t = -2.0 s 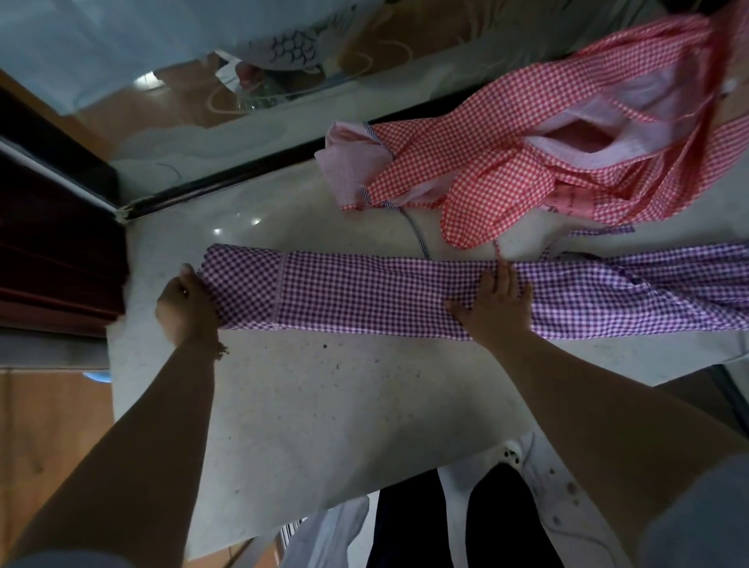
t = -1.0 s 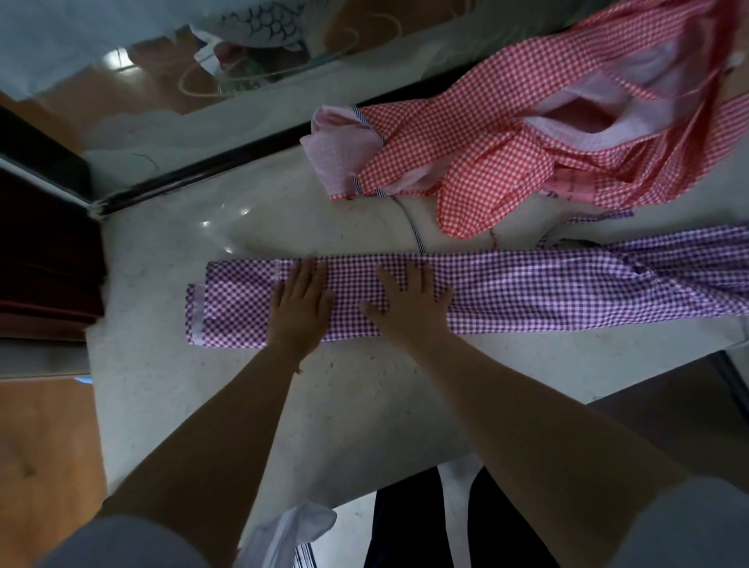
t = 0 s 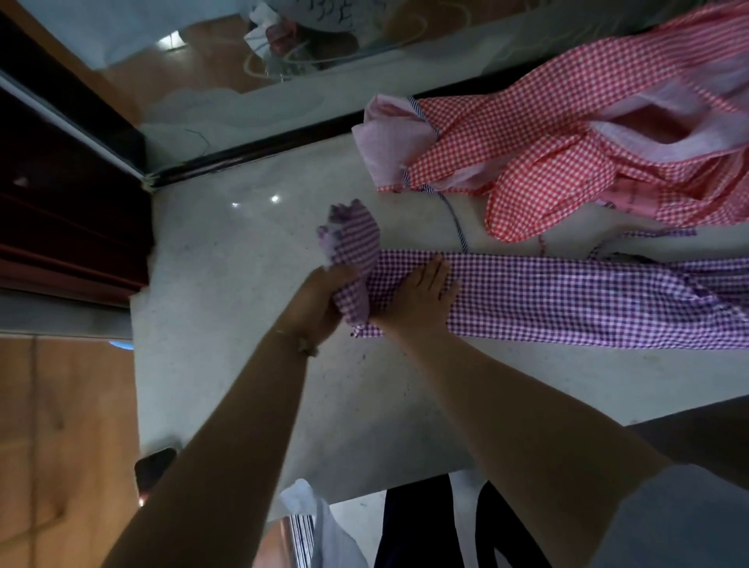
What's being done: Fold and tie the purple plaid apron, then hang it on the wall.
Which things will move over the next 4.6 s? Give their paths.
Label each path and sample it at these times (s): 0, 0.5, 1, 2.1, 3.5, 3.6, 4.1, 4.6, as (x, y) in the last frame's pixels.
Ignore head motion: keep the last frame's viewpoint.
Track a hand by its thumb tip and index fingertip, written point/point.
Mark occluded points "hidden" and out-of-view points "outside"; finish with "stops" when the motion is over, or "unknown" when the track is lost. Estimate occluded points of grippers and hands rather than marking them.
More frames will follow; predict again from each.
purple plaid apron: (515, 299) (552, 298) (565, 301) (652, 305) (668, 306) (664, 309) outside (724, 300)
left hand: (367, 273)/(372, 269) (432, 291)/(439, 275) (397, 288)/(369, 265) (543, 329)/(529, 282) (509, 294)/(483, 287) (515, 285)/(491, 270) (709, 322)/(624, 274) (674, 311)/(640, 279)
right hand: (358, 305)/(428, 261) (474, 249)/(461, 251) (433, 308)/(438, 276) (550, 276)/(521, 291) (561, 313)/(550, 290) (549, 311)/(537, 284) (646, 283)/(626, 291) (669, 333)/(676, 316)

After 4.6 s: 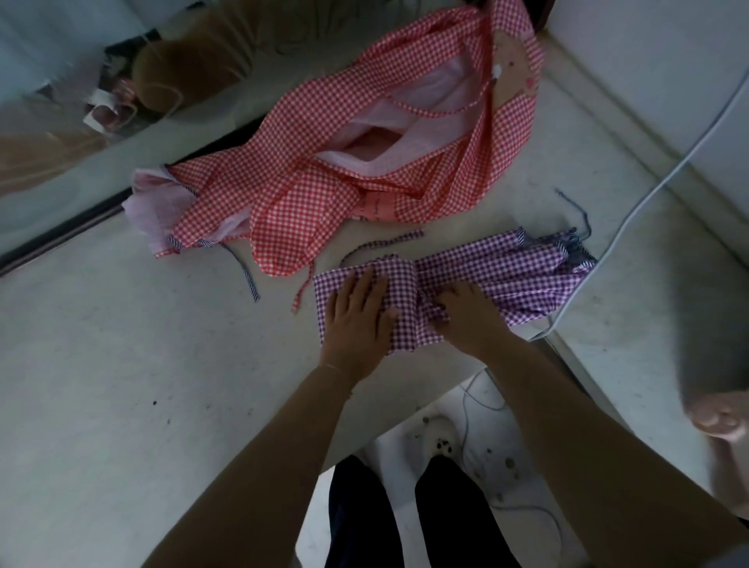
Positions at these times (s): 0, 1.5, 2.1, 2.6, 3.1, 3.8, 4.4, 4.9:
purple plaid apron: (451, 281) (427, 292) (424, 284) (421, 275) (408, 327) (395, 350) (389, 354) (396, 356)
left hand: (393, 306)/(383, 281) (380, 317)/(370, 304) (435, 365)/(435, 315) (437, 356)/(439, 312) (415, 346)/(403, 312) (377, 354)/(382, 331) (374, 373)/(380, 375) (380, 334)/(375, 315)
right hand: (425, 320)/(438, 300) (423, 321)/(418, 313) (477, 243)/(496, 242) (442, 199)/(433, 190) (431, 308)/(420, 315) (391, 394)/(398, 363) (396, 395)/(393, 359) (443, 321)/(411, 335)

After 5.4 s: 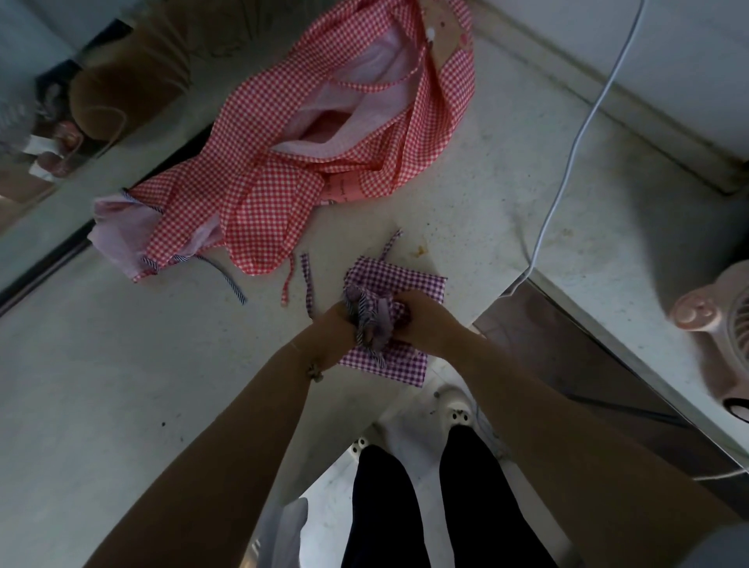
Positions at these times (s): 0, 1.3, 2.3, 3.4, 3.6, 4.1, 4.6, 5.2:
purple plaid apron: (389, 319) (388, 319) (392, 313) (401, 294) (402, 291) (393, 305) (360, 310) (317, 332)
left hand: (362, 325)/(363, 307) (360, 319)/(368, 286) (361, 357)/(369, 338) (386, 271)/(379, 278) (388, 265)/(373, 277) (368, 273)/(324, 258) (383, 324)/(363, 296) (333, 345)/(329, 309)
right hand: (381, 328)/(382, 315) (398, 332)/(386, 302) (399, 368)/(393, 336) (428, 277)/(429, 279) (422, 271)/(431, 263) (384, 302)/(407, 284) (392, 266)/(367, 282) (333, 228)/(318, 255)

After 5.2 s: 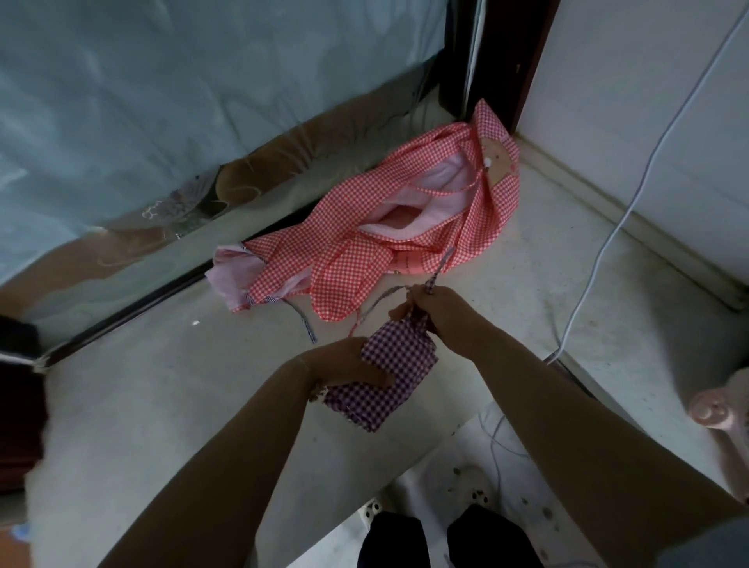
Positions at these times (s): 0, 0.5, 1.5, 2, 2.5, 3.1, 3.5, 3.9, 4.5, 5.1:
purple plaid apron: (389, 369) (345, 347) (363, 275) (400, 305) (404, 304) (434, 321) (406, 276) (378, 304) (415, 376) (411, 382)
left hand: (401, 381)/(395, 354) (355, 363)/(353, 324) (373, 273)/(373, 264) (402, 325)/(397, 288) (417, 331)/(402, 301) (432, 338)/(420, 278) (401, 287)/(392, 249) (364, 337)/(361, 303) (408, 370)/(408, 355) (399, 359)/(405, 359)
right hand: (412, 293)/(400, 312) (393, 255)/(380, 259) (400, 279)/(407, 290) (421, 275)/(414, 291) (432, 260)/(397, 250) (375, 269)/(377, 286) (353, 240)/(362, 249) (355, 273)/(365, 273) (411, 360)/(417, 360) (411, 356)/(414, 369)

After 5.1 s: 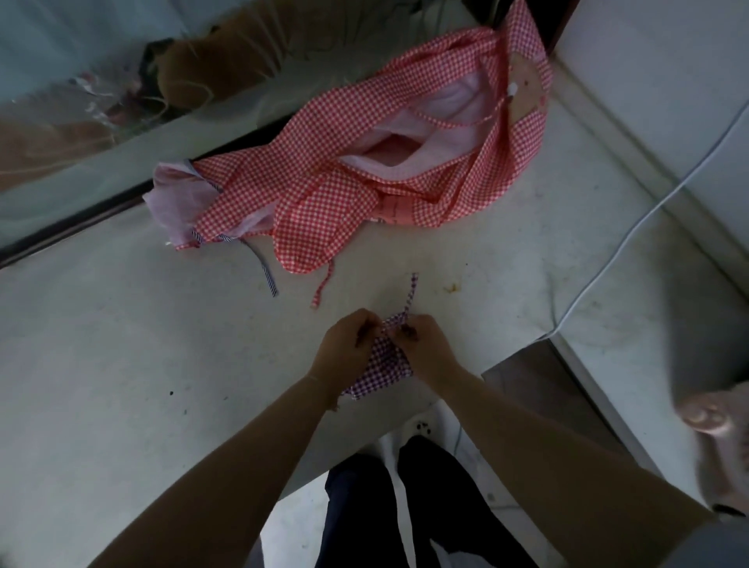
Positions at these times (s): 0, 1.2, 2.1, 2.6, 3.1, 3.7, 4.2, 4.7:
purple plaid apron: (384, 357) (394, 364) (391, 361) (397, 365) (395, 360) (384, 319) (401, 346) (414, 339)
left hand: (373, 329)/(379, 330) (387, 355)/(389, 353) (393, 344)/(394, 347) (400, 349)/(399, 359) (360, 345)/(376, 349) (375, 288)/(386, 296) (390, 336)/(392, 346) (418, 326)/(424, 314)
right hand: (388, 327)/(389, 344) (389, 328)/(388, 338) (385, 353)/(408, 340) (419, 357)/(409, 360) (427, 361)/(414, 360) (413, 329)/(402, 320) (409, 359)/(405, 355) (418, 339)/(417, 324)

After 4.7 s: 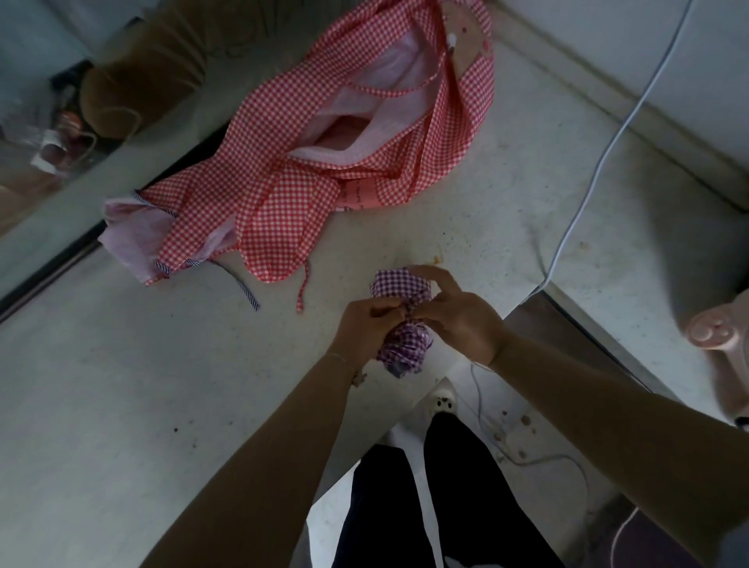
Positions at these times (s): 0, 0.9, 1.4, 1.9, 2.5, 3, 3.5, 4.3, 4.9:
purple plaid apron: (403, 322) (407, 308) (409, 305) (411, 295) (416, 286) (416, 289) (403, 275) (359, 311) (379, 352)
left hand: (404, 308)/(408, 295) (399, 308)/(392, 315) (400, 292)/(386, 310) (407, 270)/(410, 278) (408, 271)/(408, 272) (422, 251)/(423, 240) (392, 236)/(405, 216) (354, 319)/(363, 303) (372, 334)/(371, 338)
right hand: (406, 322)/(403, 306) (395, 305)/(414, 309) (407, 290)/(404, 283) (414, 253)/(422, 263) (414, 284)/(414, 273) (414, 229)/(404, 225) (401, 230)/(374, 222) (367, 283)/(371, 292) (389, 337)/(390, 340)

